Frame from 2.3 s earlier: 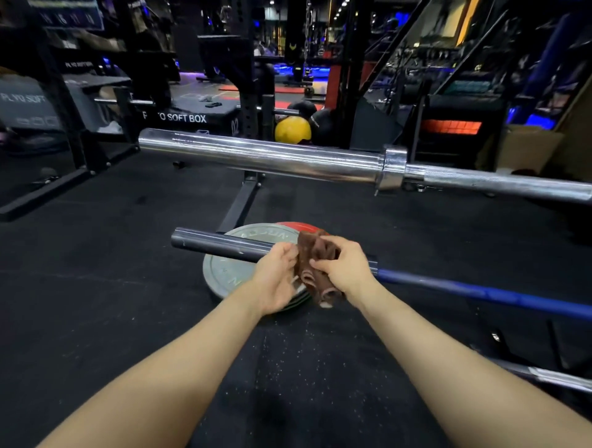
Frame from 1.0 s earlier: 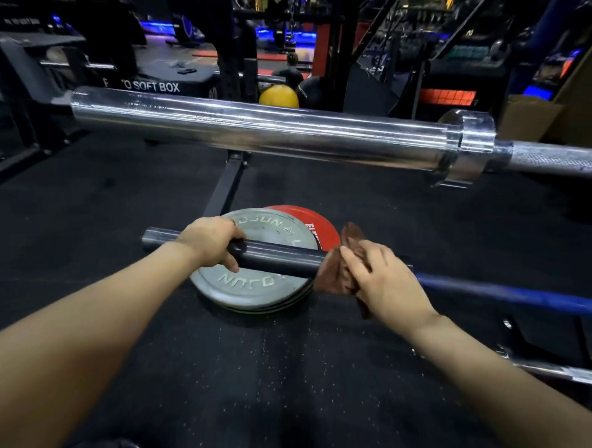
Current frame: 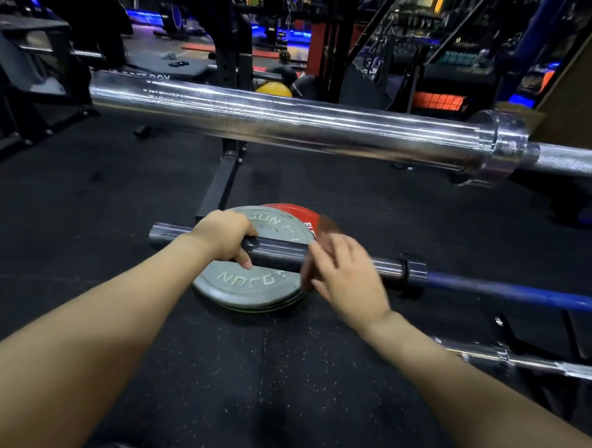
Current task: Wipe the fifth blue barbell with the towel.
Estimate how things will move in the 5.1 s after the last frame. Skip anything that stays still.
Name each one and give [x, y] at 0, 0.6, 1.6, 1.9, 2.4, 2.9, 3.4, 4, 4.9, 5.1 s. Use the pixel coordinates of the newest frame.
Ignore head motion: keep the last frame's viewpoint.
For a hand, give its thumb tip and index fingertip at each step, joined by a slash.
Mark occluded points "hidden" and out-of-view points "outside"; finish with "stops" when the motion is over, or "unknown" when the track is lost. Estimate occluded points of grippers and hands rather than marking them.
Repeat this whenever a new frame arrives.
brown towel: [317, 254] [315, 253] [232, 245] [258, 244] [158, 227] [244, 242] [274, 248] [347, 257] [290, 243] [317, 255]
left hand: [254, 265]/[256, 232] [227, 259]/[227, 216] [201, 245]/[199, 223] [157, 236]/[157, 229] [138, 236]/[148, 220] [150, 246]/[159, 228] [212, 255]/[214, 224] [279, 265]/[280, 240] [269, 256]/[276, 241] [269, 257]/[276, 232]
right hand: [318, 293]/[318, 249] [316, 296]/[319, 252] [243, 269]/[237, 226] [263, 283]/[266, 240] [163, 236]/[161, 224] [253, 271]/[246, 237] [293, 275]/[274, 239] [356, 283]/[353, 246] [281, 271]/[284, 238] [324, 270]/[332, 236]

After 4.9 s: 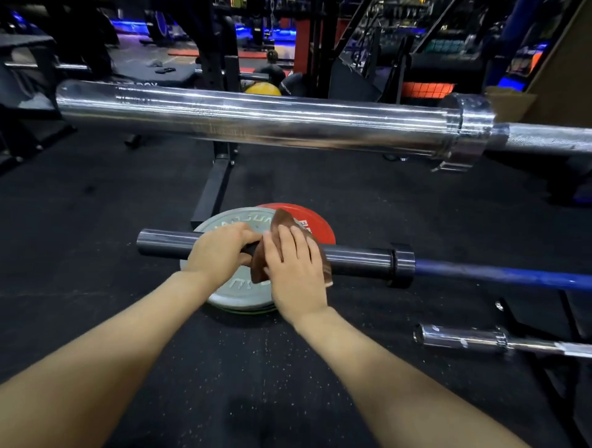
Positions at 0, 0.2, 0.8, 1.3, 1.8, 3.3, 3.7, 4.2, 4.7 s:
brown towel: [280, 242] [307, 252] [329, 255] [321, 255] [270, 248] [250, 281] [321, 293] [382, 256] [305, 256]
left hand: [259, 257]/[265, 241] [259, 258]/[265, 232] [258, 255]/[264, 232] [260, 254]/[265, 233] [169, 239]/[147, 223] [212, 254]/[226, 281] [308, 263]/[307, 262] [329, 235]/[329, 250] [254, 253]/[256, 228]
right hand: [273, 271]/[274, 237] [315, 266]/[321, 232] [344, 270]/[348, 236] [342, 272]/[342, 236] [274, 272]/[283, 232] [250, 246]/[244, 243] [344, 255]/[352, 216] [371, 253]/[390, 211] [305, 292]/[317, 240]

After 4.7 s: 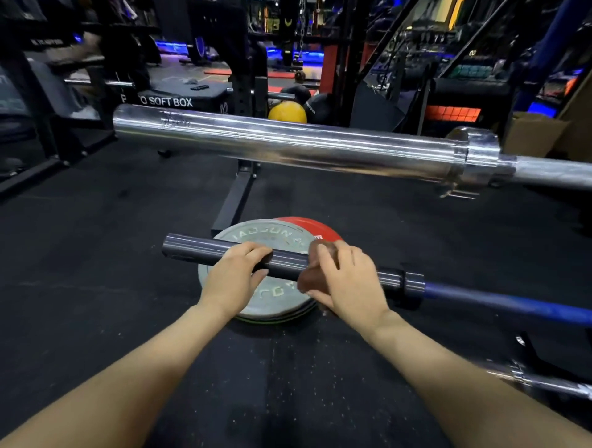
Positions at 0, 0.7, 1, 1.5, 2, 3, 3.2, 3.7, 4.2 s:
brown towel: [315, 270] [313, 270] [218, 253] [182, 244] [262, 257] [326, 269] [353, 276] [407, 293] [409, 289]
left hand: [267, 263]/[270, 240] [185, 245]/[169, 235] [164, 238]/[167, 236] [153, 239]/[171, 241] [168, 240]/[168, 239] [255, 244]/[254, 231] [304, 262]/[303, 246] [389, 292]/[394, 266] [390, 292]/[389, 262]
right hand: [313, 305]/[327, 255] [309, 287]/[325, 248] [222, 281]/[224, 235] [191, 267]/[189, 233] [261, 278]/[269, 240] [341, 310]/[333, 260] [381, 296]/[361, 270] [405, 271]/[413, 250] [408, 297]/[409, 267]

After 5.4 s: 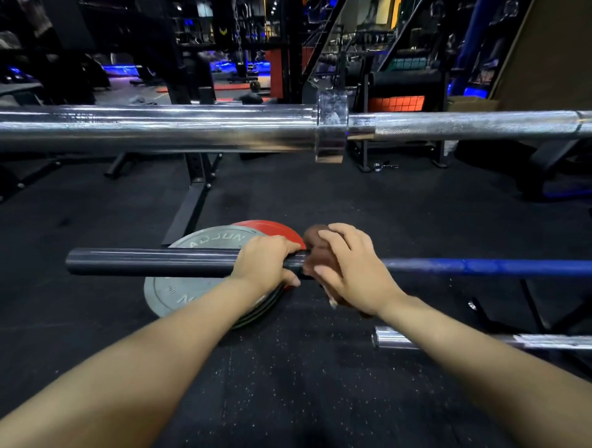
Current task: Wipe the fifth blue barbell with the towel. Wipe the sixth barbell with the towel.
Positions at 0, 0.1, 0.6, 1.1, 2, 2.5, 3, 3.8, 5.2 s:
brown towel: [319, 259] [321, 261] [337, 255] [280, 262] [92, 264] [175, 325] [352, 310] [439, 341] [402, 340]
left hand: [300, 279]/[302, 247] [301, 278]/[302, 250] [300, 275]/[300, 239] [174, 258]/[157, 238] [52, 279]/[59, 259] [109, 289]/[114, 268] [322, 299]/[326, 282] [382, 331]/[367, 320] [379, 336]/[372, 323]
right hand: [317, 269]/[321, 236] [325, 292]/[327, 246] [331, 228]/[336, 211] [278, 267]/[282, 250] [108, 278]/[79, 258] [203, 328]/[161, 317] [367, 325]/[346, 296] [426, 332]/[428, 311] [402, 348]/[403, 319]

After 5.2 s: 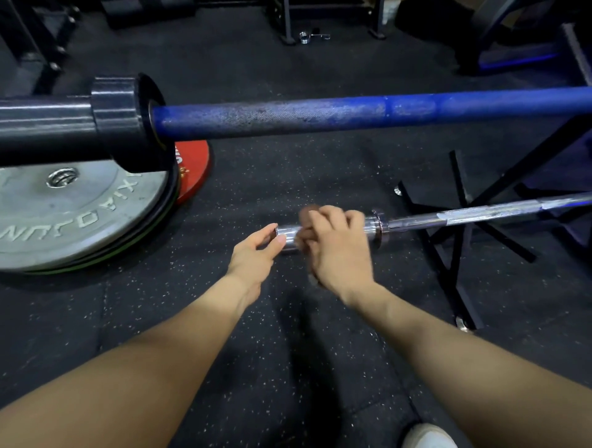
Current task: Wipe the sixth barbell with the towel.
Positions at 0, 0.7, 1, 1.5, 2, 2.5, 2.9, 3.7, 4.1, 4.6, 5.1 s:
brown towel: [310, 238] [295, 239] [336, 248] [341, 254] [349, 254] [350, 251] [322, 262] [291, 255] [309, 257] [335, 259] [319, 258]
left hand: [283, 238]/[276, 223] [283, 230]/[286, 228] [284, 229]/[282, 230] [279, 220]/[281, 236] [278, 228]/[283, 235] [280, 226]/[286, 242] [276, 220]/[281, 244] [267, 238]/[280, 243] [281, 241]/[273, 232] [278, 220]/[274, 242] [280, 227]/[281, 238]
right hand: [310, 248]/[312, 212] [304, 262]/[295, 212] [332, 253]/[346, 207] [346, 243]/[351, 208] [349, 247]/[357, 214] [348, 250]/[366, 209] [323, 256]/[321, 221] [301, 246]/[277, 217] [313, 257]/[312, 213] [346, 245]/[344, 215] [325, 246]/[320, 221]

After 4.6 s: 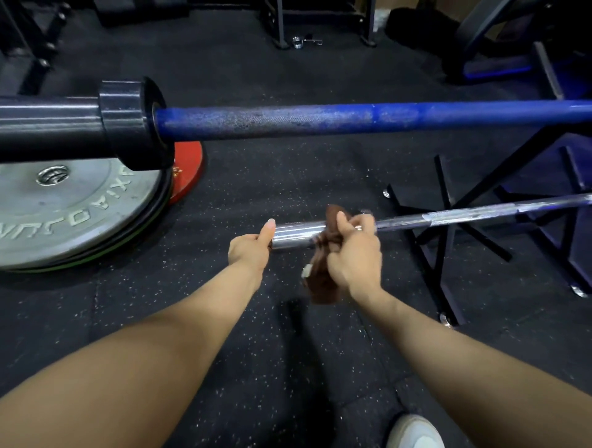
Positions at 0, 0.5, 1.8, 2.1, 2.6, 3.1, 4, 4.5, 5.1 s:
brown towel: [326, 257] [310, 256] [326, 238] [329, 236] [302, 243] [303, 207] [342, 232] [350, 234] [332, 237]
left hand: [271, 220]/[267, 241] [274, 226]/[274, 237] [350, 256]/[315, 194] [362, 249]/[349, 200] [308, 247]/[302, 209] [290, 205]/[291, 172] [375, 255]/[367, 199] [364, 259]/[366, 198] [360, 259]/[358, 201]
right hand: [336, 243]/[335, 215] [316, 245]/[312, 221] [372, 251]/[364, 203] [371, 242]/[357, 216] [373, 247]/[362, 216] [366, 241]/[359, 212] [366, 246]/[357, 214] [364, 247]/[357, 210] [365, 242]/[355, 209]

